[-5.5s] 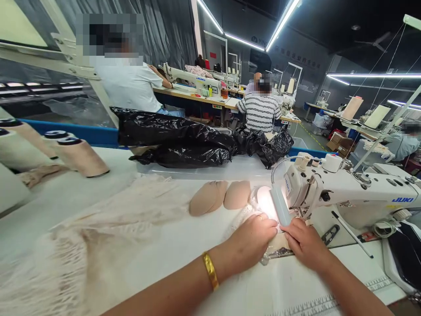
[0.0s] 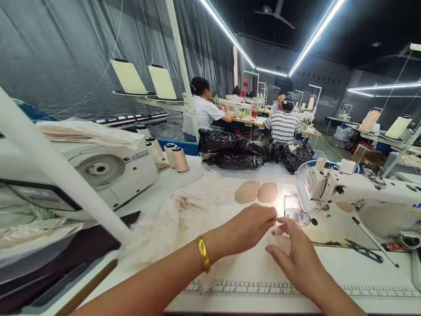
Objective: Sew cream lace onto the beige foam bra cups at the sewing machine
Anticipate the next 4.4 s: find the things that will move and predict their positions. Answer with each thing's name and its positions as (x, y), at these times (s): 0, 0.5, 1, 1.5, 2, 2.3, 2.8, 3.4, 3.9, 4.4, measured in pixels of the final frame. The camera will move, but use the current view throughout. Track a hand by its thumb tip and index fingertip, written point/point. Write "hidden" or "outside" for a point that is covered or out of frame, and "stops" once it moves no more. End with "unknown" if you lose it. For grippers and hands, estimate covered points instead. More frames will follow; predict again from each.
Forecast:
cream lace piece: (273, 235) (277, 260) (270, 233) (263, 250) (269, 248) (274, 254) (276, 238) (275, 239) (268, 225) (264, 218)
beige foam bra cup: (247, 191) (247, 191) (247, 191) (249, 189) (256, 191) (285, 234) (285, 216) (290, 225) stops
left hand: (273, 220)/(269, 231) (268, 221)/(260, 230) (250, 219)/(261, 220) (255, 208)/(257, 206) (252, 185)/(250, 187) (278, 222)/(276, 225) (275, 212)/(269, 217) (276, 228)/(277, 235) (281, 228)/(285, 234) (286, 228)/(285, 234)
right hand: (272, 245)/(276, 225) (291, 230)/(290, 239) (301, 231)/(296, 235) (302, 248)/(295, 250) (297, 229)/(296, 233) (298, 230)/(296, 233) (306, 225)/(298, 218) (306, 229)/(295, 231) (308, 232)/(296, 230) (308, 232)/(295, 229)

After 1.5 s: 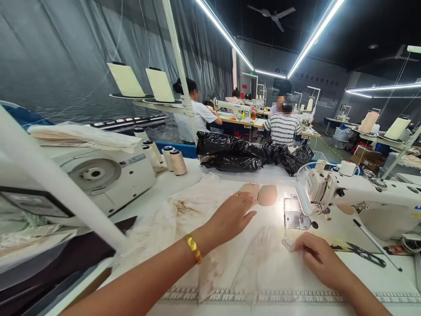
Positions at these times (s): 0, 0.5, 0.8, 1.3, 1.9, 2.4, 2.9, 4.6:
cream lace piece: (263, 255) (269, 252) (274, 258) (276, 242) (276, 243) (267, 228) (264, 221) (283, 226)
beige foam bra cup: (249, 191) (256, 193) (285, 237) (285, 219) (290, 228) (292, 231) (292, 230) (291, 218)
left hand: (254, 211)/(257, 209) (251, 188)/(249, 190) (278, 225)/(276, 228) (274, 215)/(269, 221) (277, 232)/(277, 238) (281, 231)/(285, 237) (286, 231)/(285, 238) (284, 228)/(287, 228)
right hand: (303, 252)/(296, 254) (298, 232)/(297, 236) (299, 233)/(296, 236) (307, 229)/(298, 221) (306, 232)/(296, 234) (309, 234)/(296, 233) (309, 235)/(296, 232) unknown

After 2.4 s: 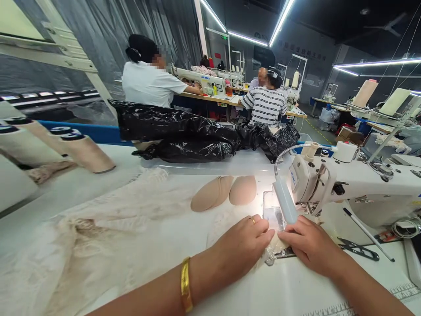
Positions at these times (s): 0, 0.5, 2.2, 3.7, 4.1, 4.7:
cream lace piece: (240, 239) (235, 229) (264, 228) (248, 269) (252, 270) (273, 310)
beige foam bra cup: (274, 239) (274, 237) (272, 218) (259, 256) (268, 279) outside
left hand: (259, 239)/(265, 247) (266, 239)/(265, 247) (264, 230)/(268, 230) (256, 256)/(275, 250) outside (253, 264)/(267, 276)

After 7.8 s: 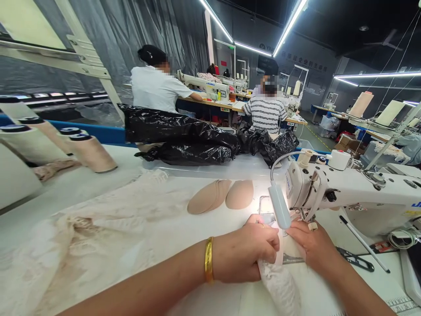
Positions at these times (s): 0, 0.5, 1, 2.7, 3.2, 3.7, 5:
cream lace piece: (280, 276) (281, 271) (279, 265) (277, 232) (265, 218) stops
beige foam bra cup: (284, 252) (284, 248) (279, 245) (279, 237) (273, 244) (278, 241) (277, 233)
left hand: (269, 269)/(262, 274) (266, 259)/(262, 263) (262, 247)/(258, 257) (268, 247)/(263, 249) (259, 263)/(258, 260) (262, 239)/(263, 250) (264, 234)/(263, 246)
right hand: (294, 237)/(282, 236) (301, 235)/(286, 233) (292, 257)/(280, 267) (305, 239)/(290, 229) (297, 239)/(285, 241) (300, 239)/(283, 236) (302, 224)/(297, 223)

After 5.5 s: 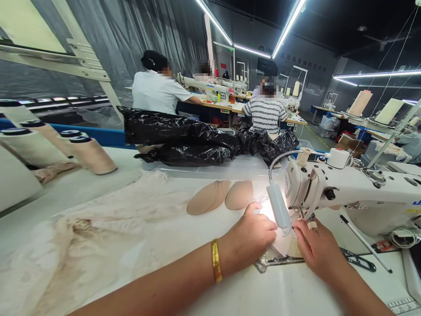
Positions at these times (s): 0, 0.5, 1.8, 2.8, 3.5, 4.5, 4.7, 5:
beige foam bra cup: (276, 233) (269, 222) (268, 202) stops
cream lace piece: (155, 253) (155, 253) (160, 312) outside (216, 287) outside (233, 248) (256, 267)
beige foam bra cup: hidden hidden (230, 203) (230, 203) (235, 198) outside (228, 242) (268, 245)
left hand: (263, 235)/(262, 245) (265, 251)/(266, 259) outside (188, 303)/(198, 289) (237, 180)/(234, 185) outside/(225, 305) (219, 242)/(214, 248) (249, 261)/(251, 277)
right hand: (300, 231)/(293, 230) (298, 247)/(287, 253) (269, 276)/(256, 281) (253, 273)/(248, 269) (262, 254)/(258, 264) (268, 279)/(257, 273) (275, 260)/(250, 255) (277, 253)/(272, 266)

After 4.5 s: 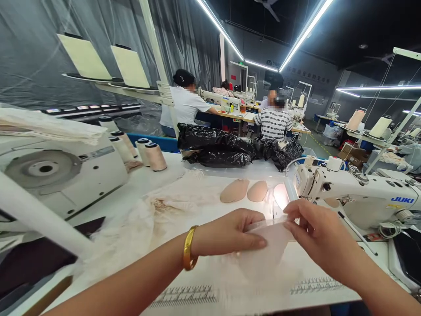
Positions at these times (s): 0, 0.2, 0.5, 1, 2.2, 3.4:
cream lace piece: (257, 259) (261, 217) (271, 242) (274, 230) (274, 218) (278, 221)
beige foam bra cup: (266, 244) (262, 209) (281, 225) (285, 226) (285, 218) (287, 217)
left hand: (270, 242)/(262, 242) (254, 212)/(251, 216) (267, 236)/(269, 244) (275, 227)/(275, 236) (284, 223)/(280, 223) (284, 223)/(279, 224)
right hand: (287, 226)/(281, 221) (289, 223)/(274, 218) (286, 232)/(283, 242) (298, 228)/(287, 228) (297, 226)/(290, 227) (291, 214)/(294, 219)

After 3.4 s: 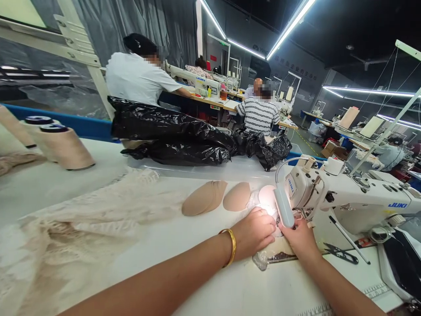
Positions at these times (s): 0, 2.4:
left hand: (272, 237)/(266, 239) (261, 239)/(270, 244)
right hand: (281, 224)/(284, 230) (282, 245)/(274, 236)

